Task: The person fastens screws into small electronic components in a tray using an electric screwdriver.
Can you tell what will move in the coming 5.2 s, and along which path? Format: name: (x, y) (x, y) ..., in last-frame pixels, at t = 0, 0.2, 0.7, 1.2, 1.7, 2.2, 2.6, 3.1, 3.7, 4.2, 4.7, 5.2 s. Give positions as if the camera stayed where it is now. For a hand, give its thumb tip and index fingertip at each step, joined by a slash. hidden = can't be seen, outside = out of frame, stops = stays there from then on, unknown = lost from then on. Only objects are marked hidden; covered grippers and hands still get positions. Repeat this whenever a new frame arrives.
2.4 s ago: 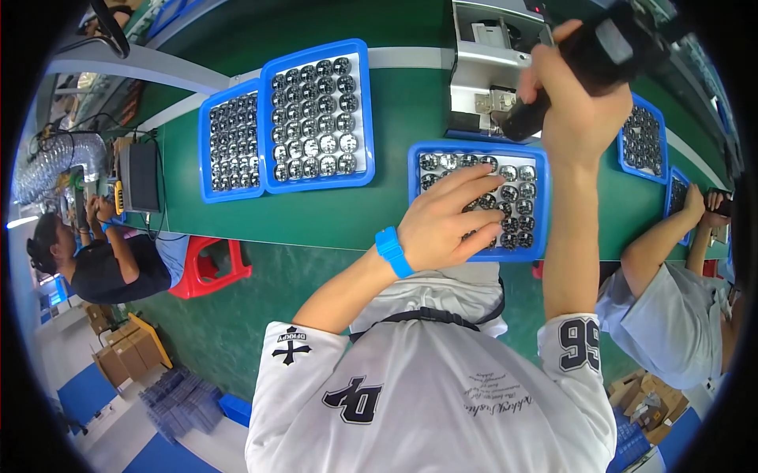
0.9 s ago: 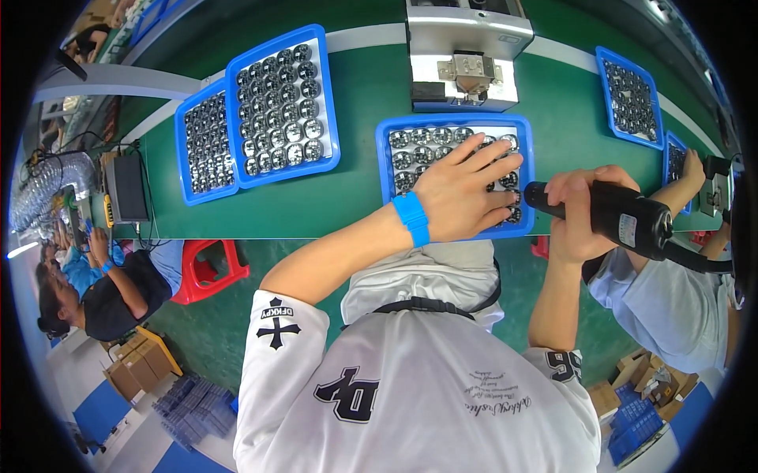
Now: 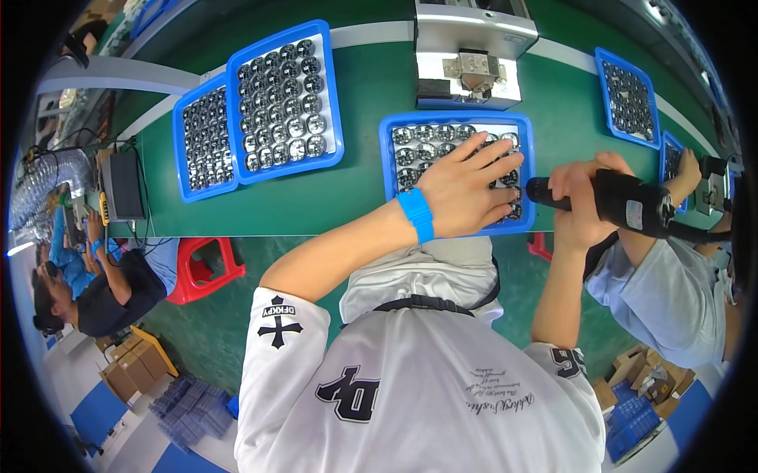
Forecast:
black electric screwdriver: (606, 199) (606, 200) (602, 208) (599, 209) (614, 206) (572, 19) (610, 114) (618, 227) (603, 218) (603, 220) (599, 217) (591, 227)
left hand: (508, 212)/(514, 197) (507, 212)/(513, 197) (507, 213)/(514, 197) (508, 214)/(514, 196) (509, 213)/(514, 196) (498, 223)/(507, 199) (481, 224)/(489, 199) (498, 224)/(503, 201) (496, 222)/(508, 199) (493, 223)/(510, 197) (497, 222)/(511, 195) (500, 221)/(511, 195)
right hand: (573, 169)/(600, 150) (571, 173)/(598, 159) (568, 181)/(596, 163) (564, 182)/(593, 171) (579, 174)/(607, 155) outside (568, 80)/(586, 53) (603, 196)/(627, 183) (577, 185)/(603, 173) (578, 190)/(605, 176) (575, 188)/(600, 176) (554, 192)/(578, 186)

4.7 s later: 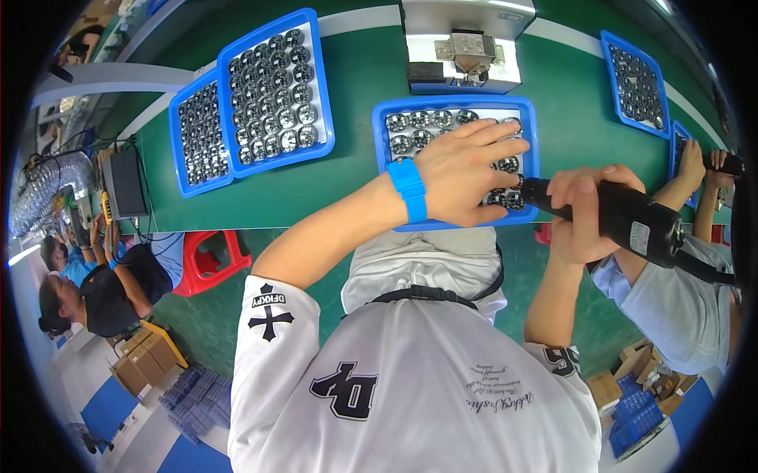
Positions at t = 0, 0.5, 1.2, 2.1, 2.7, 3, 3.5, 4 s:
black electric screwdriver: (606, 210) (597, 221) (652, 177) (610, 34) (653, 87) outside (609, 99) (620, 247)
left hand: (499, 212)/(514, 184) (502, 211)/(514, 184) (508, 212)/(513, 185) (475, 223)/(488, 198) (459, 79)/(457, 69) outside (435, 167)/(444, 145) (496, 235)/(518, 204)
right hand: (581, 178)/(608, 165) (558, 182)/(583, 176) (631, 147)/(661, 108) (567, 3)/outside unknown

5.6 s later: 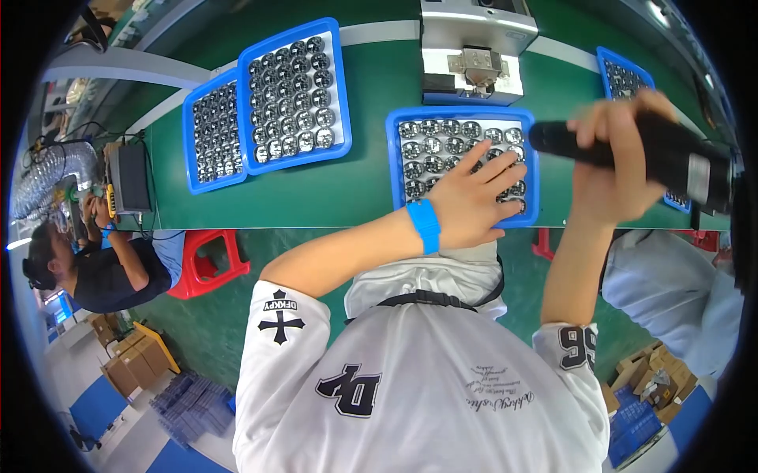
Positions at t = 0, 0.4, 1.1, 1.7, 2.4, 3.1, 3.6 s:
black electric screwdriver: (634, 151) (548, 5) (629, 264) (604, 237) (593, 232) (638, 258) (622, 215)
left hand: (497, 234)/(518, 210) (492, 250)/(511, 221) (479, 244)/(516, 211) (481, 232)/(514, 207) (487, 227)/(510, 207) (479, 237)/(511, 211) (474, 244)/(496, 215)
right hand: (614, 119)/(639, 89) (575, 11)/outside (630, 249)/(655, 223) (586, 212)/(613, 198) (562, 201)/(586, 197) (619, 222)/(645, 217) (609, 190)/(623, 181)

